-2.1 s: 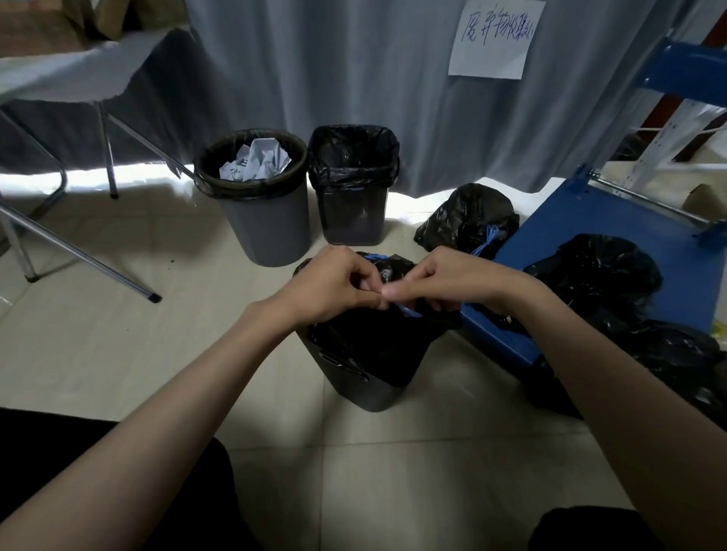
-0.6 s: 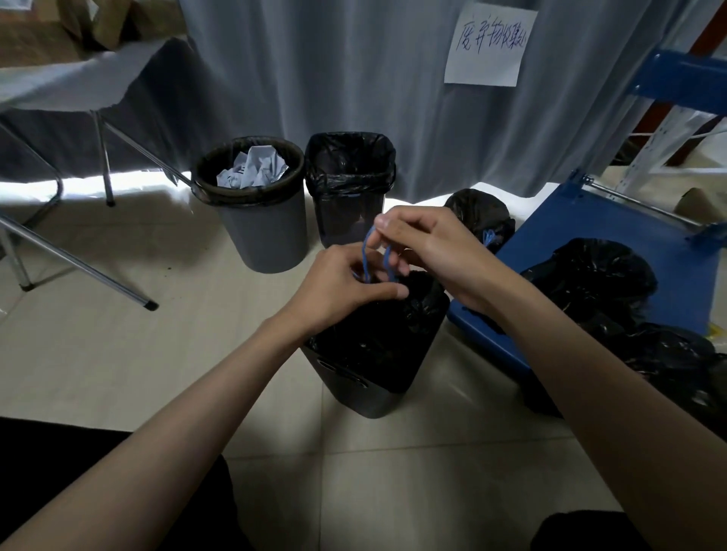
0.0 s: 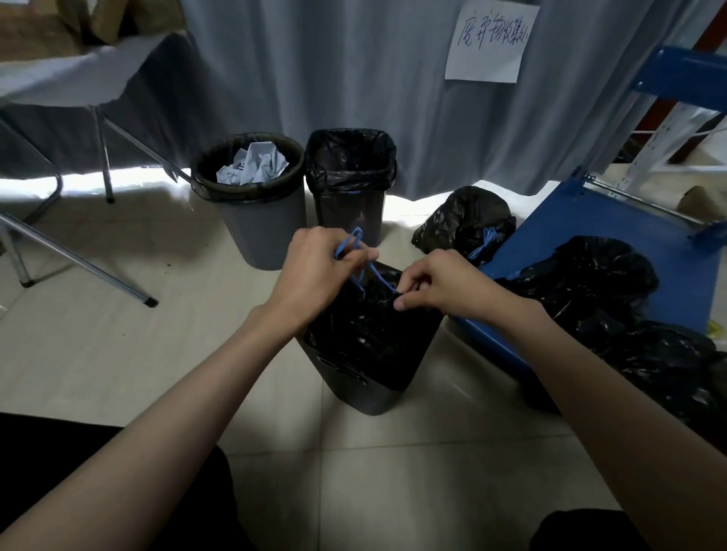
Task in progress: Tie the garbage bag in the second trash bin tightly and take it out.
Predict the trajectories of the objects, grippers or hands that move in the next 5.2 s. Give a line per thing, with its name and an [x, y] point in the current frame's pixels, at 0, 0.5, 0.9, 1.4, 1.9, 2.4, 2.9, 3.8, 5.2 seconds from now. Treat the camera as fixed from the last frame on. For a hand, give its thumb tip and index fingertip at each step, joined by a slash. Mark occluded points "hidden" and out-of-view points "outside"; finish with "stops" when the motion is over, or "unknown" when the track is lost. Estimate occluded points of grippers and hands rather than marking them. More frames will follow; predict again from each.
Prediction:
black garbage bag with blue drawstring: [373, 325] [368, 324] [372, 327] [384, 324] [386, 333] [370, 329] [374, 333] [365, 320] [371, 327]
left hand: [377, 250]/[370, 258] [378, 214]/[378, 221] [382, 296]/[373, 276] [365, 317]/[353, 325] [373, 344]/[351, 335] [355, 242]/[339, 278] [369, 262]/[365, 280] [407, 193]/[399, 213] [392, 239]/[384, 247]
right hand: [394, 306]/[401, 302] [369, 289]/[363, 273] [396, 252]/[387, 273] [423, 232]/[419, 260] [408, 251]/[408, 279] [405, 248]/[417, 268] [415, 272]/[427, 293] [370, 236]/[358, 246] [409, 237]/[386, 251]

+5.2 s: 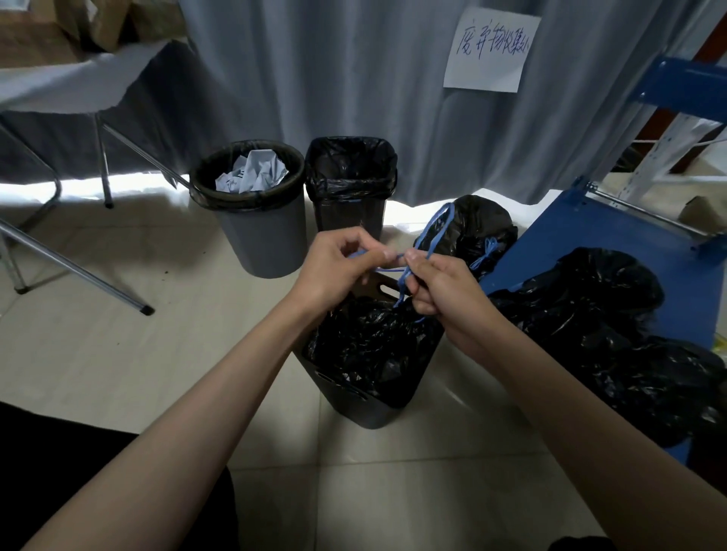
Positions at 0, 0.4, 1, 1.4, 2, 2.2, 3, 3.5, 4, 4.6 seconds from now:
black garbage bag with blue drawstring: [370, 343] [376, 342] [378, 347] [392, 353] [387, 349] [379, 341] [376, 339] [374, 336] [368, 348] [368, 357]
left hand: [393, 253]/[384, 261] [386, 264]/[371, 271] [430, 287]/[418, 301] [421, 291]/[412, 283] [422, 292]/[421, 295] [406, 281]/[410, 290] [394, 269]/[391, 278] [345, 273]/[332, 284] [389, 302]/[347, 290] [342, 317]/[343, 312]
right hand: [410, 250]/[386, 264] [424, 252]/[410, 271] [413, 250]/[403, 276] [429, 259]/[422, 279] [422, 257]/[421, 257] [407, 257]/[411, 264] [405, 258]/[412, 290] [422, 272]/[440, 301] [394, 312]/[409, 310] [390, 325]/[388, 328]

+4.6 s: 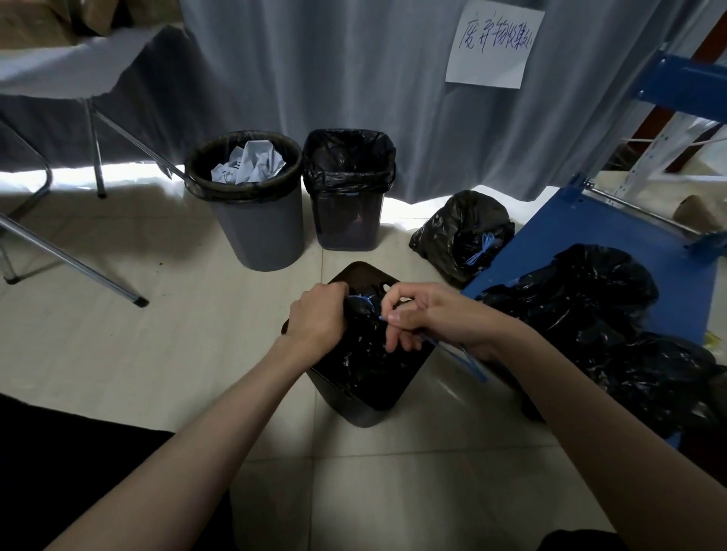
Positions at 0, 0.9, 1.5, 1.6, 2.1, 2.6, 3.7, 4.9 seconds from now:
black garbage bag with blue drawstring: [366, 350] [367, 357] [377, 348] [379, 346] [370, 342] [370, 348] [367, 343] [371, 333]
left hand: [339, 310]/[341, 305] [384, 323]/[370, 335] [394, 318]/[361, 315] [393, 312]/[357, 317] [403, 292]/[359, 300] [386, 288]/[346, 300] [403, 261]/[391, 252] [348, 216]/[337, 252]
right hand: [388, 318]/[386, 321] [406, 293]/[387, 316] [403, 288]/[395, 292] [405, 281]/[395, 283] [411, 273]/[409, 281] [402, 289]/[396, 296] [385, 278]/[381, 289] [423, 265]/[408, 270]

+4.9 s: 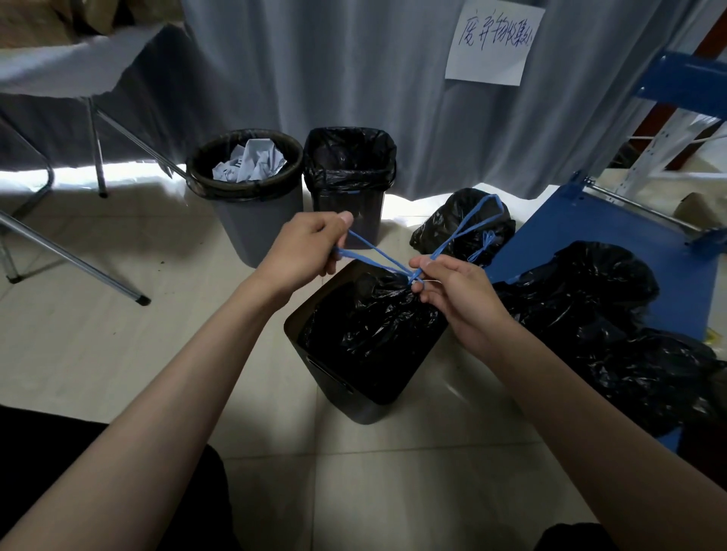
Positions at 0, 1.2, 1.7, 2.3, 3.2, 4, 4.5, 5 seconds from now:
black garbage bag with blue drawstring: [373, 329] [373, 343] [376, 344] [395, 352] [374, 345] stops
left hand: [349, 213]/[338, 249] [406, 298]/[401, 298] [410, 298]/[403, 300] [421, 296]/[414, 292] [386, 286]/[380, 293] [386, 275]/[379, 289] [371, 268]/[362, 284] [355, 260]/[348, 277]
right hand: [424, 262]/[409, 267] [395, 273]/[388, 277] [402, 265]/[392, 272] [422, 274]/[410, 285] [377, 301]/[394, 292] [403, 281]/[398, 291] [403, 301]/[405, 307] [410, 326]/[413, 331]

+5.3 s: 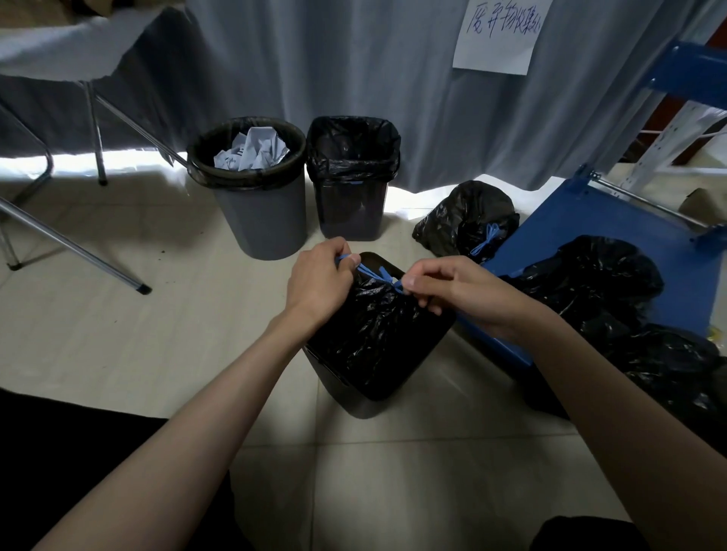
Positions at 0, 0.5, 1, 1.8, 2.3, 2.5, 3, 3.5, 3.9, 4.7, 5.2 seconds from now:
black garbage bag with blue drawstring: [375, 332] [366, 334] [367, 332] [364, 331] [367, 332] [368, 333] [366, 333] [371, 337] [369, 334] [369, 336] [386, 342]
left hand: [353, 251]/[346, 267] [350, 249]/[345, 266] [348, 246]/[340, 264] [394, 218]/[380, 228] [395, 240]/[383, 241] [401, 246]/[392, 242] [396, 233]/[394, 210] [398, 275]/[389, 265] [389, 275]/[381, 270] [403, 288]/[397, 286] [414, 282]/[405, 283]
right hand: [402, 285]/[402, 296] [400, 309]/[402, 319] [407, 293]/[406, 303] [384, 279]/[373, 271] [406, 262]/[394, 259] [403, 264]/[394, 265] [392, 272]/[378, 278] [400, 268]/[386, 274] [407, 270]/[402, 270] [401, 264]/[392, 271] [420, 267]/[406, 271]

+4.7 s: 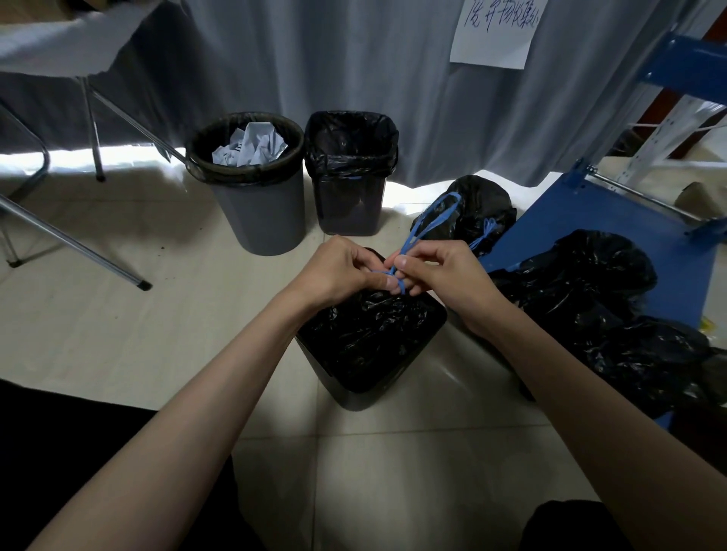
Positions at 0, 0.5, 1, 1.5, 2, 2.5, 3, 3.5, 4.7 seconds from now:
black garbage bag with blue drawstring: [368, 329] [385, 335] [384, 342] [370, 330] [370, 326] [368, 326] [366, 325] [367, 325] [360, 330]
left hand: [402, 282]/[395, 280] [412, 277]/[403, 278] [415, 284]/[408, 285] [394, 281]/[379, 283] [388, 276]/[379, 276] [378, 271]/[374, 271] [382, 275]/[374, 273] [381, 274]/[373, 274] [380, 307]/[369, 283]
right hand: [399, 259]/[390, 266] [418, 262]/[404, 266] [411, 277]/[400, 274] [400, 286]/[391, 256] [393, 284]/[397, 276] [382, 284]/[387, 284] [375, 278]/[387, 279] [381, 276]/[393, 282] [396, 303]/[397, 305]

